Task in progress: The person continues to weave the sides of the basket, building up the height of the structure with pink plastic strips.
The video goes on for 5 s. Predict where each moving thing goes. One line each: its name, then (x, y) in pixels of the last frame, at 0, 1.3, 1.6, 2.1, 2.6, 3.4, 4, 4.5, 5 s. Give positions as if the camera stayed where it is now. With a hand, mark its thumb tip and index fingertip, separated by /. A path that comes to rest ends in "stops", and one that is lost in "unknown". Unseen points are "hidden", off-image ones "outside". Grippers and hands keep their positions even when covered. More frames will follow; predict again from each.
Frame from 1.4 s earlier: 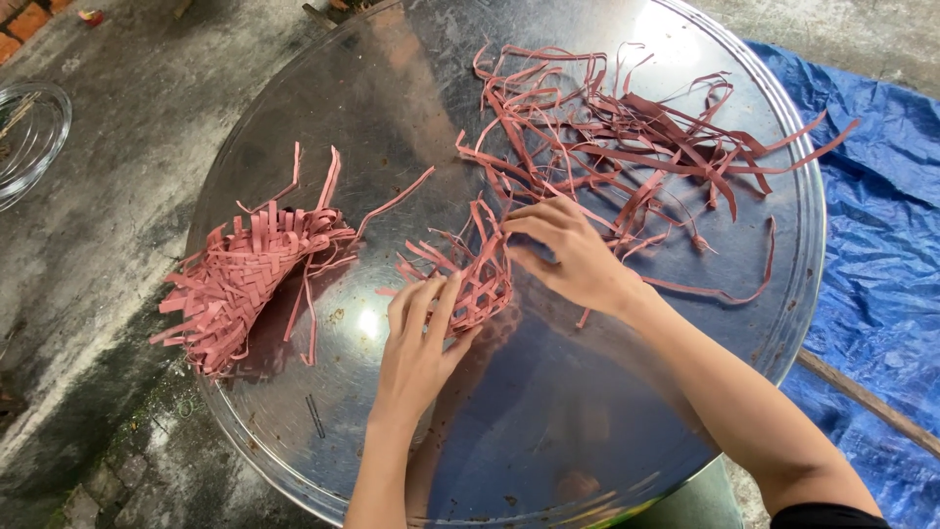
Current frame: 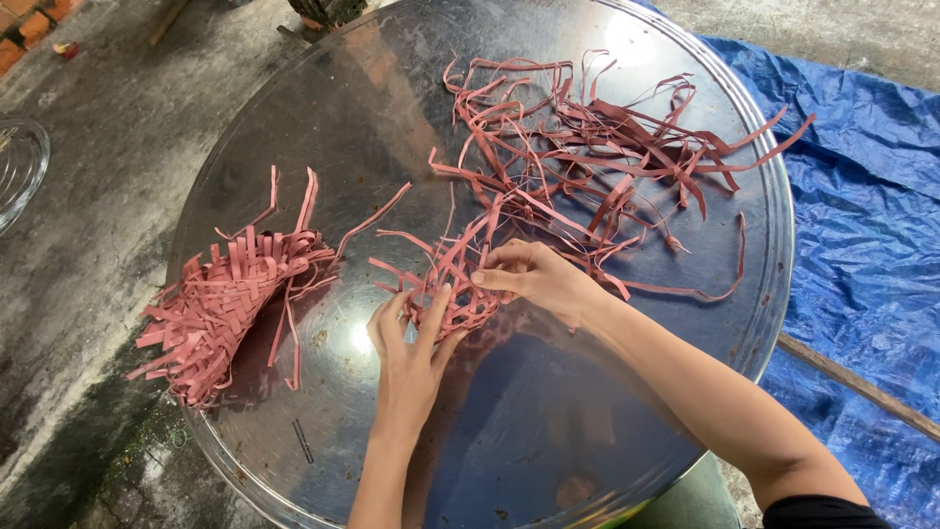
small pink open-weave basket: (461, 295) (453, 294) (451, 297) (467, 302) (475, 303) (478, 309) (477, 327) (480, 327) (471, 328)
left hand: (459, 329)/(447, 288) (466, 323)/(455, 298) (464, 322)/(455, 299) (489, 327)/(479, 305) (496, 333)/(452, 296) (501, 338)/(456, 303) (469, 330)/(469, 312) (470, 336)/(470, 324) (457, 325)/(454, 318)
right hand: (472, 282)/(477, 280) (471, 296)/(481, 293) (469, 300)/(479, 297) (486, 263)/(478, 246) (488, 277)/(494, 281) (474, 270)/(484, 251) (491, 295)/(459, 314) (464, 311)/(451, 303) (460, 314)/(457, 319)

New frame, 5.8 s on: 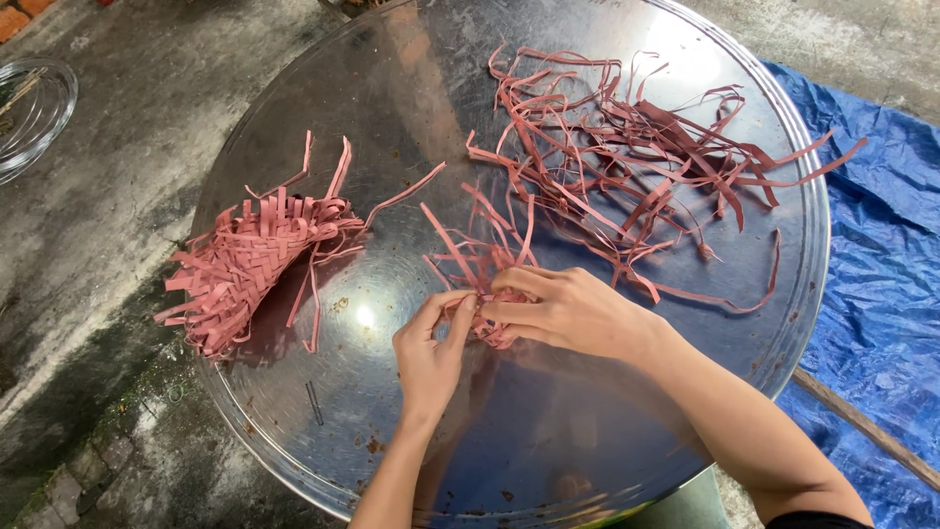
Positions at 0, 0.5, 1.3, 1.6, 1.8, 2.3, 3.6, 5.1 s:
small pink open-weave basket: (493, 309) (497, 294) (490, 304) (491, 284) (498, 290) (492, 287) (480, 294) (495, 297)
left hand: (469, 301)/(474, 295) (477, 309)/(463, 288) (471, 307)/(475, 310) (503, 322)/(453, 276) (515, 326)/(485, 286) (494, 317)/(448, 275) (480, 310)/(462, 278) (514, 321)/(506, 284)
right hand: (498, 331)/(490, 319) (511, 307)/(494, 285) (511, 315)/(484, 303) (508, 296)/(489, 269) (494, 326)/(490, 285) (508, 337)/(494, 259) (495, 300)/(478, 277) (517, 274)/(509, 278)

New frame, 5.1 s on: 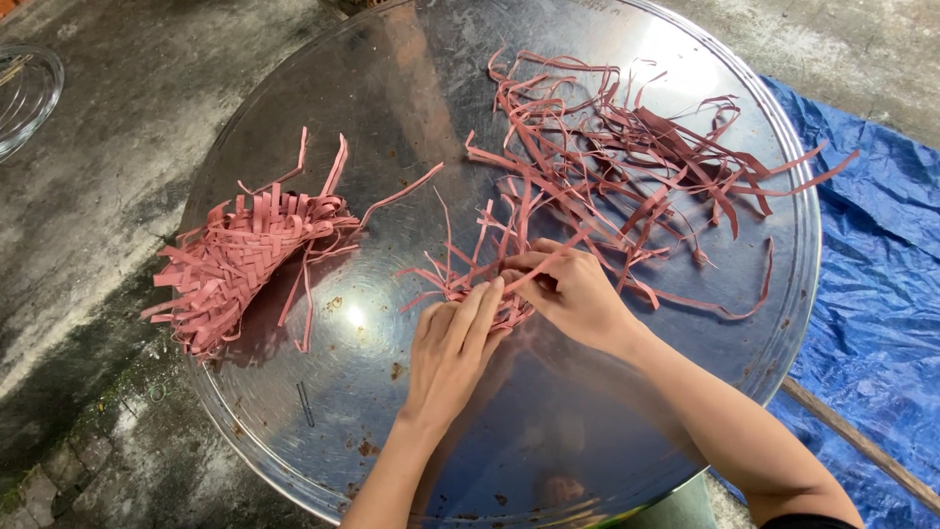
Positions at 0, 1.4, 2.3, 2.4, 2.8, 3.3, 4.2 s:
left hand: (507, 323)/(501, 285) (501, 322)/(499, 287) (506, 325)/(489, 268) (497, 329)/(490, 274) (505, 329)/(495, 277) (496, 319)/(470, 270) (504, 340)/(492, 277)
right hand: (512, 276)/(503, 280) (521, 279)/(521, 273) (508, 301)/(505, 299) (509, 308)/(504, 300) (524, 260)/(513, 264) (513, 252)/(512, 266) (510, 282)/(510, 285)

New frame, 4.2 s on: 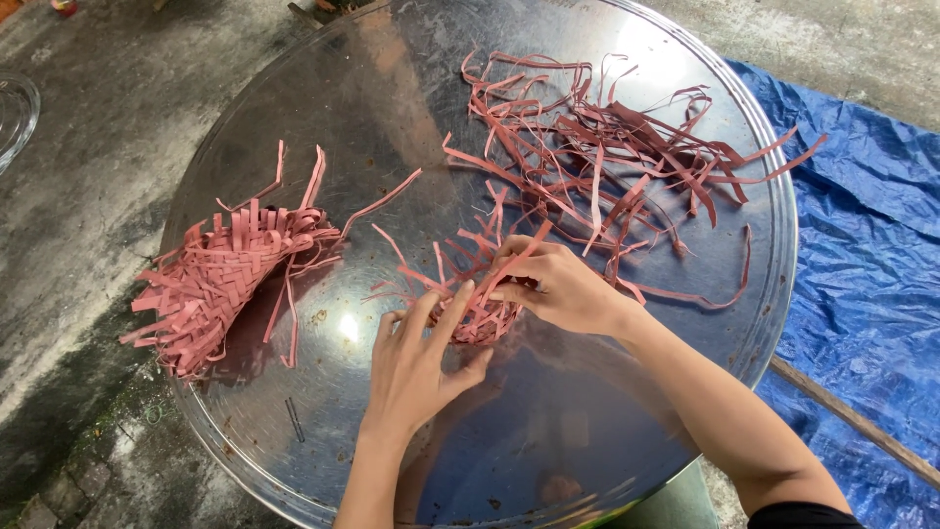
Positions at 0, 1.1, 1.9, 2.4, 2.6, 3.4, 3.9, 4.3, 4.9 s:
small pink open-weave basket: (479, 309) (472, 315) (473, 319) (477, 327) (468, 307) (485, 303) (475, 290) (476, 280) (480, 299)
left hand: (488, 347)/(472, 284) (452, 315)/(460, 311) (448, 314)/(451, 306) (441, 318)/(450, 311) (462, 333)/(401, 292) (492, 334)/(473, 290) (476, 325)/(440, 282) (465, 318)/(424, 274) (493, 326)/(468, 295)
right hand: (489, 289)/(490, 291) (472, 311)/(466, 315) (466, 318)/(463, 307) (464, 302)/(468, 309) (479, 282)/(481, 290) (486, 261)/(485, 270) (498, 270)/(488, 242) (513, 240)/(507, 232) (491, 276)/(482, 257)

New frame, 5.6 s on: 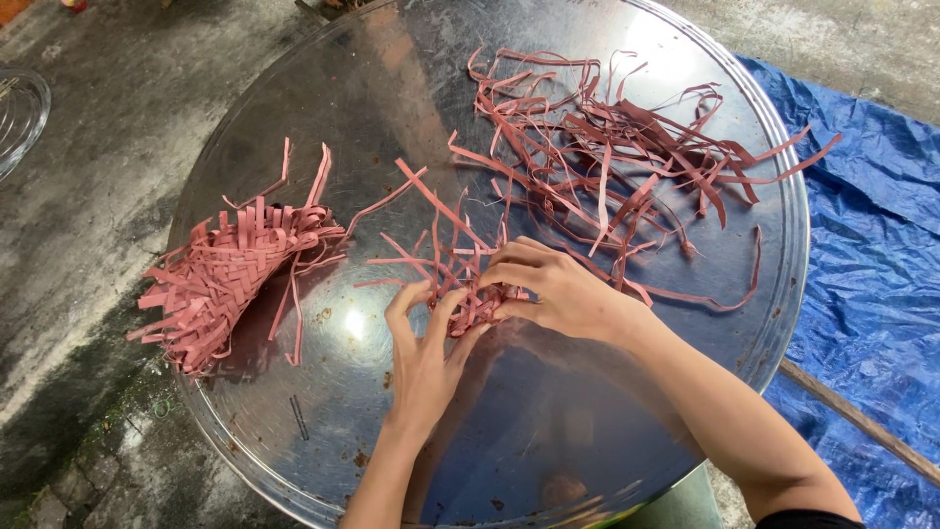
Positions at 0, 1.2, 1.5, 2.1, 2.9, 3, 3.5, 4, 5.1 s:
small pink open-weave basket: (477, 300) (475, 299) (469, 295) (464, 295) (461, 304) (460, 305) (460, 312) (465, 309) (466, 305)
left hand: (486, 321)/(464, 291) (480, 330)/(459, 292) (475, 327)/(456, 291) (474, 321)/(434, 273) (466, 304)/(434, 281) (462, 307)/(436, 283) (457, 308)/(450, 306) (461, 307)/(451, 296) (465, 302)/(438, 269)
right hand: (490, 312)/(480, 288) (489, 319)/(466, 284) (481, 318)/(458, 289) (489, 305)/(467, 268) (471, 288)/(466, 262) (475, 290)/(471, 266) (472, 294)/(464, 296) (464, 298)/(449, 294) (469, 286)/(477, 282)

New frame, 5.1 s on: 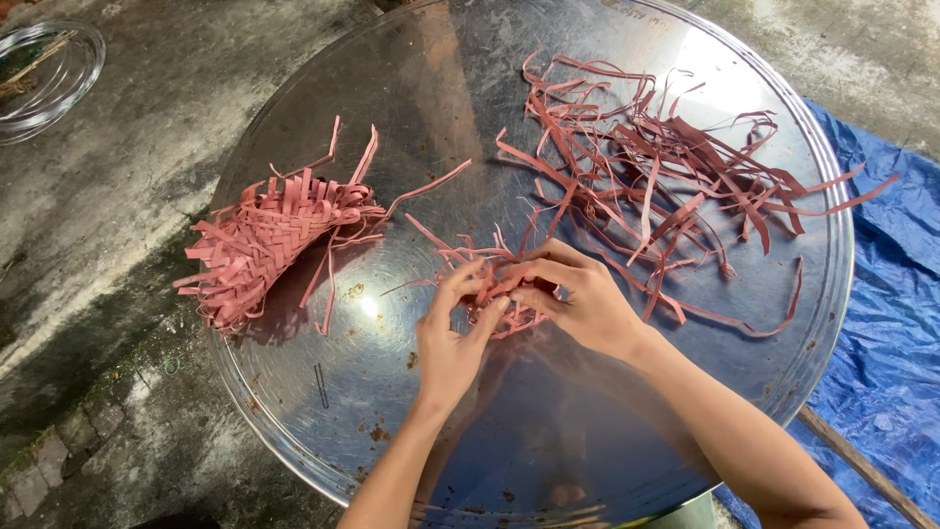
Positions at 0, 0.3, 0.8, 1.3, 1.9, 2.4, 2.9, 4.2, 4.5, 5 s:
small pink open-weave basket: (505, 303) (505, 303) (504, 303) (509, 313) (505, 318) (507, 321) (511, 321) (505, 317) stops
left hand: (505, 300)/(482, 264) (502, 297)/(503, 276) (496, 303)/(505, 293) (494, 300)/(499, 294) (488, 292)/(494, 286) (489, 304)/(503, 297) (496, 304)/(504, 284) (504, 304)/(491, 287) (508, 312)/(495, 286) (519, 323)/(500, 284)

